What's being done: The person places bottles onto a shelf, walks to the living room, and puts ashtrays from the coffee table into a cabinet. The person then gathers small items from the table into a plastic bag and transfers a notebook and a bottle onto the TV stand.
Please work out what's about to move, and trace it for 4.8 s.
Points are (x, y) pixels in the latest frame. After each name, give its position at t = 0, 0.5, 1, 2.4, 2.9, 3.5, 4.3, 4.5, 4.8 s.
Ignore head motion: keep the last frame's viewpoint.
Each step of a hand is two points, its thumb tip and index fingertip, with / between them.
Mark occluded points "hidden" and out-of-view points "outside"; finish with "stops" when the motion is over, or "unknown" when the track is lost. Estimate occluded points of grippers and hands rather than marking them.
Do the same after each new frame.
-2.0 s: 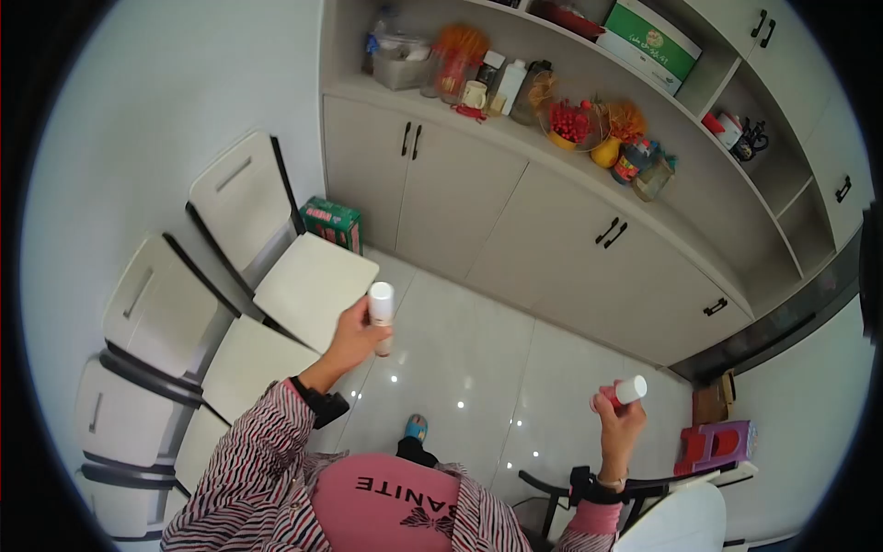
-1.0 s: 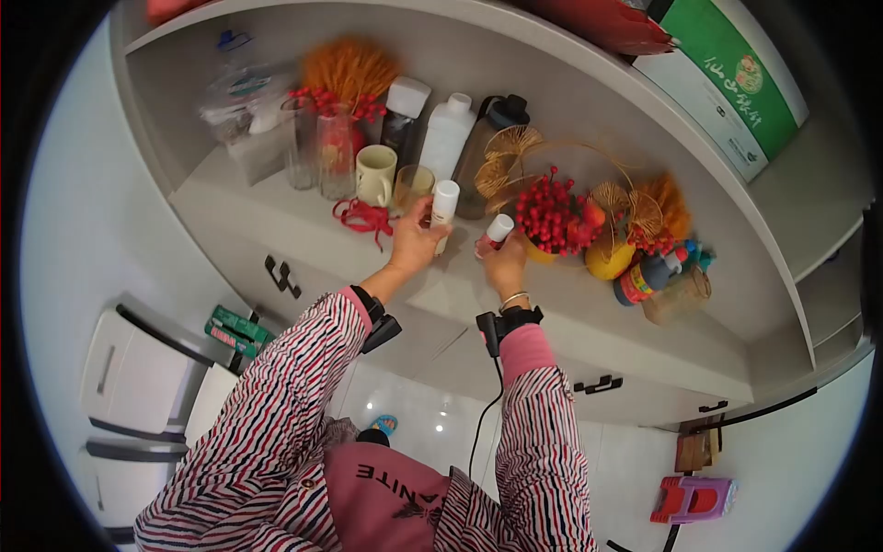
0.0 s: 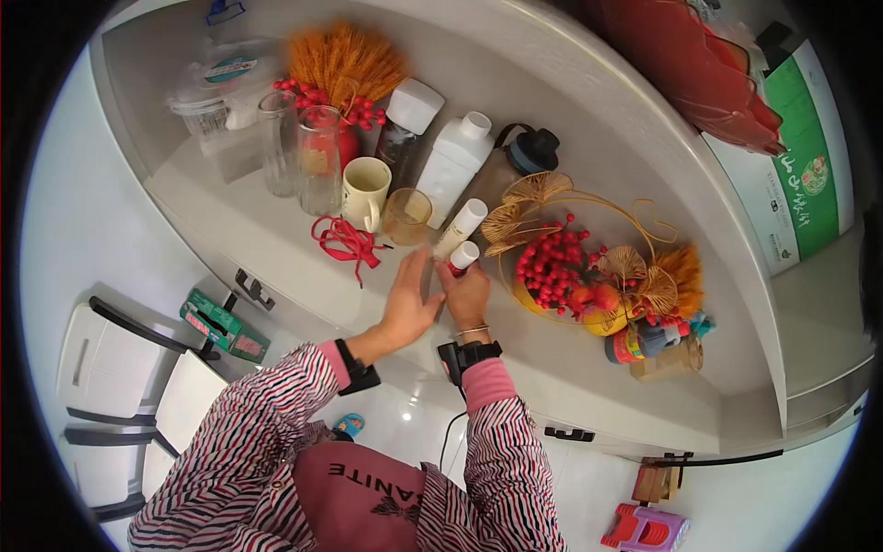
small red bottle with white cap: (461, 259) (463, 258) (385, 287) hidden hidden hidden hidden hidden hidden
left hand: (438, 288)/(425, 240) (321, 402)/(319, 373) (280, 520)/(273, 517) outside unknown
right hand: (437, 263)/(456, 261) (436, 261)/(461, 261) (356, 372)/(361, 369) (221, 459)/(224, 459) unknown

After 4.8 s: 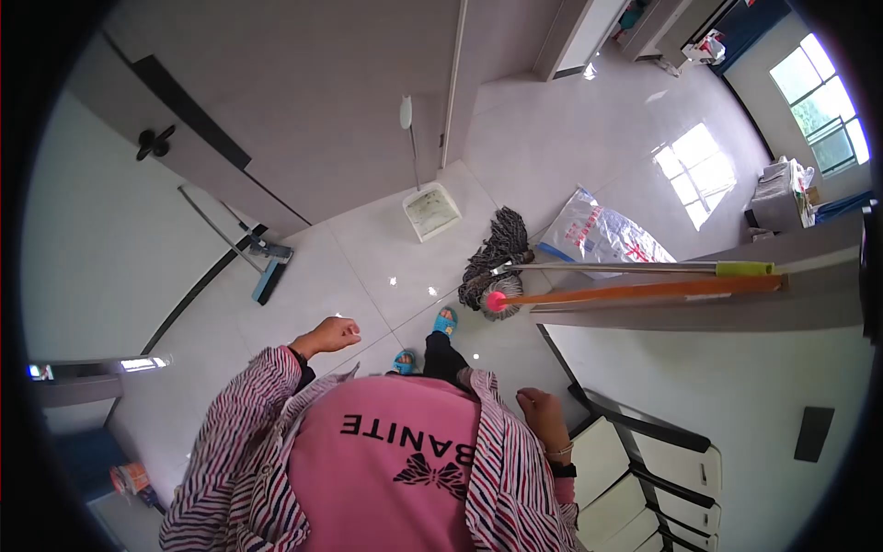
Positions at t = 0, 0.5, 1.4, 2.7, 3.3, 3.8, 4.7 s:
left hand: (359, 336)/(356, 329) (390, 229)/(389, 229) (533, 98)/(527, 102) (649, 75)/(645, 75) (660, 63)/(658, 63) (708, 86)/(706, 87) (747, 107)/(748, 108)
right hand: (517, 394)/(520, 392) (513, 249)/(515, 256) (583, 148)/(585, 158) (742, 37)/(727, 24) (709, 131)/(708, 138) (723, 151)/(720, 154) (757, 143)/(755, 146)

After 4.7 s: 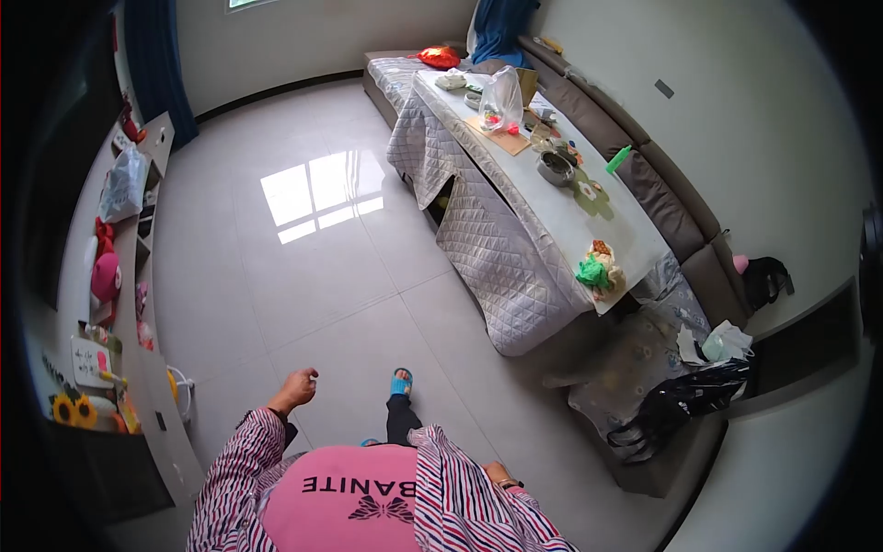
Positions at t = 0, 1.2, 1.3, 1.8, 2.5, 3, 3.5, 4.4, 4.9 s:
clear plastic bag of small items: (502, 103) (502, 103) (502, 103) (495, 107) (510, 74) stops
amber glass cup: (546, 149) (546, 149) (546, 149) (546, 149) (546, 149) (546, 149) (538, 139) (562, 196) (571, 203)
left hand: (311, 378)/(314, 371) (425, 118)/(423, 121) (433, 111)/(431, 115) (484, 89)/(486, 71) (501, 70)/(505, 69) (501, 64)/(508, 66) (492, 63)/(500, 64) (506, 56)/(511, 58) (507, 52)/(511, 52)
right hand: (476, 467)/(476, 468) (484, 147)/(489, 151) (490, 139)/(496, 145) (494, 133)/(495, 140) (511, 119)/(509, 121) (535, 133)/(545, 136) (534, 130)/(537, 130) (553, 191)/(555, 194) (562, 203)/(564, 207)

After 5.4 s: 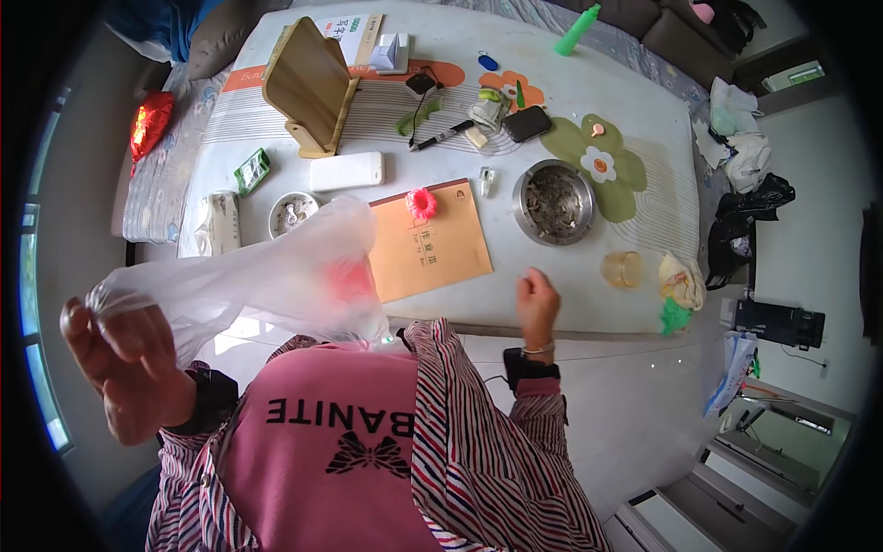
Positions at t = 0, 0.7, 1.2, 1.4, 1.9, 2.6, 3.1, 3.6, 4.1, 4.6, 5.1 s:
clear plastic bag of small items: (276, 283) (199, 321) (166, 325) (181, 328) (185, 310) (183, 296) (188, 304) (226, 301) (406, 244) (439, 258) (454, 264)
pink scrunchie: (421, 204) (424, 210) (273, 303) (242, 299) (210, 308) (206, 302) (205, 305) (256, 311) (399, 256) (419, 261) (428, 264)
tan notebook: (421, 244) (421, 244) (421, 244) (421, 244) (421, 244) (405, 237) (482, 225) (581, 213) (631, 251) (453, 211) (480, 216)
left hand: (115, 397)/(81, 287) (110, 447)/(68, 353) (127, 399)/(111, 296) (135, 411)/(112, 304) (118, 386)/(107, 296) (112, 375)/(107, 285) (114, 405)/(103, 283) (125, 392)/(153, 128) (326, 220)/(349, 184) (295, 133)/(363, 141) (360, 189)/(380, 149)
right hand: (521, 276)/(528, 265) (420, 214)/(418, 216) (263, 310)/(248, 300) (232, 308)/(240, 305) (370, 239)/(378, 228) (448, 245)/(454, 239) (527, 257)/(524, 249) (635, 305)/(642, 275) (679, 332)/(689, 294) (614, 280)/(603, 231) (656, 327)/(645, 290)

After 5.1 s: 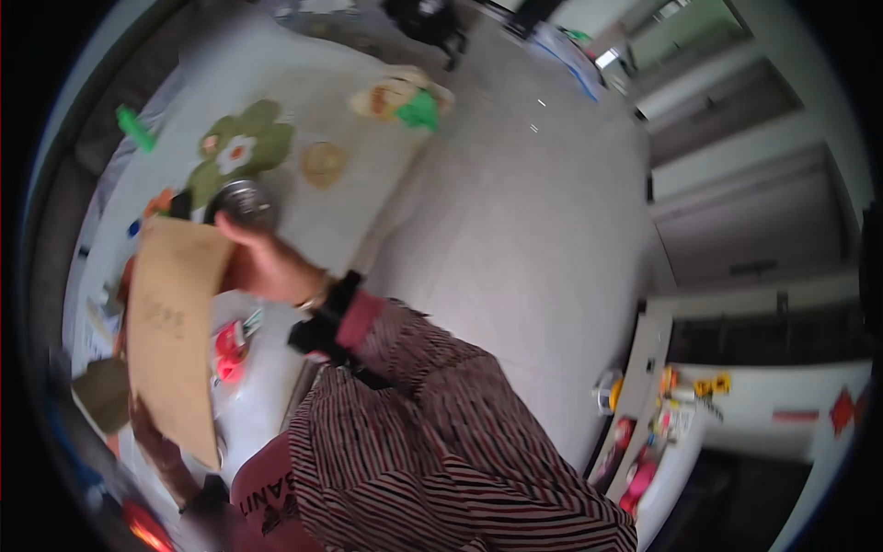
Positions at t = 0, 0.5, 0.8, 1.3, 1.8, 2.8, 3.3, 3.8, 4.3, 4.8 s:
clear plastic bag of small items: (232, 348) (224, 368) (226, 360) (159, 395) (121, 456) (190, 526) (186, 496) (211, 514) (193, 484) (195, 514)
pink scrunchie: (229, 367) (211, 375) (198, 381) (168, 394) (127, 451) (213, 497) (203, 458) (235, 486) (206, 450) (212, 478)
tan notebook: (175, 331) (205, 264) (216, 252) (294, 251) (282, 323) (259, 345) stops
round metal ashtray: (243, 207) (243, 207) (243, 207) (243, 207) (243, 207) (242, 219) (242, 219) (228, 220) (234, 119) (287, 100)
left hand: (153, 405)/(138, 377) (156, 361)/(142, 339) (133, 336)/(128, 310) (115, 451)/(115, 408) (142, 546)/(121, 520) unknown
right hand: (220, 237)/(192, 241) (247, 330)/(239, 298) (268, 348)/(254, 318) (309, 303)/(305, 294) (287, 314)/(278, 304) (249, 210)/(270, 225) (255, 216)/(266, 225) (246, 204)/(260, 204) (245, 125)/(243, 141) (287, 97)/(276, 114)

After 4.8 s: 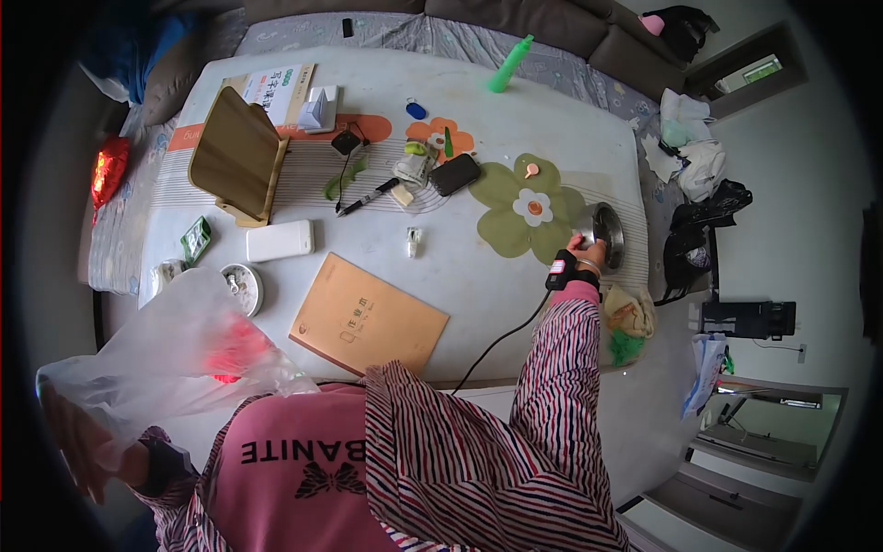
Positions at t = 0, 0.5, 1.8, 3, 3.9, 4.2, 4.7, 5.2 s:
clear plastic bag of small items: (172, 352) (177, 360) (128, 396) (136, 380) (123, 401) (105, 398) (170, 407) (138, 412)
pink scrunchie: (229, 362) (228, 363) (169, 389) (175, 377) (143, 406) (108, 403) (180, 418) (148, 408)
round metal ashtray: (600, 237) (597, 242) (575, 250) stops
black pen: (368, 196) (368, 196) (368, 196) (422, 213) (370, 223) (247, 367) (181, 400) (133, 424)
right hand: (600, 232)/(582, 230) (588, 234)/(574, 232) (388, 215)/(390, 212) (410, 191)/(414, 196) (360, 208)/(359, 212) (252, 375)/(228, 351) (249, 359)/(253, 352) (241, 287)/(229, 258)

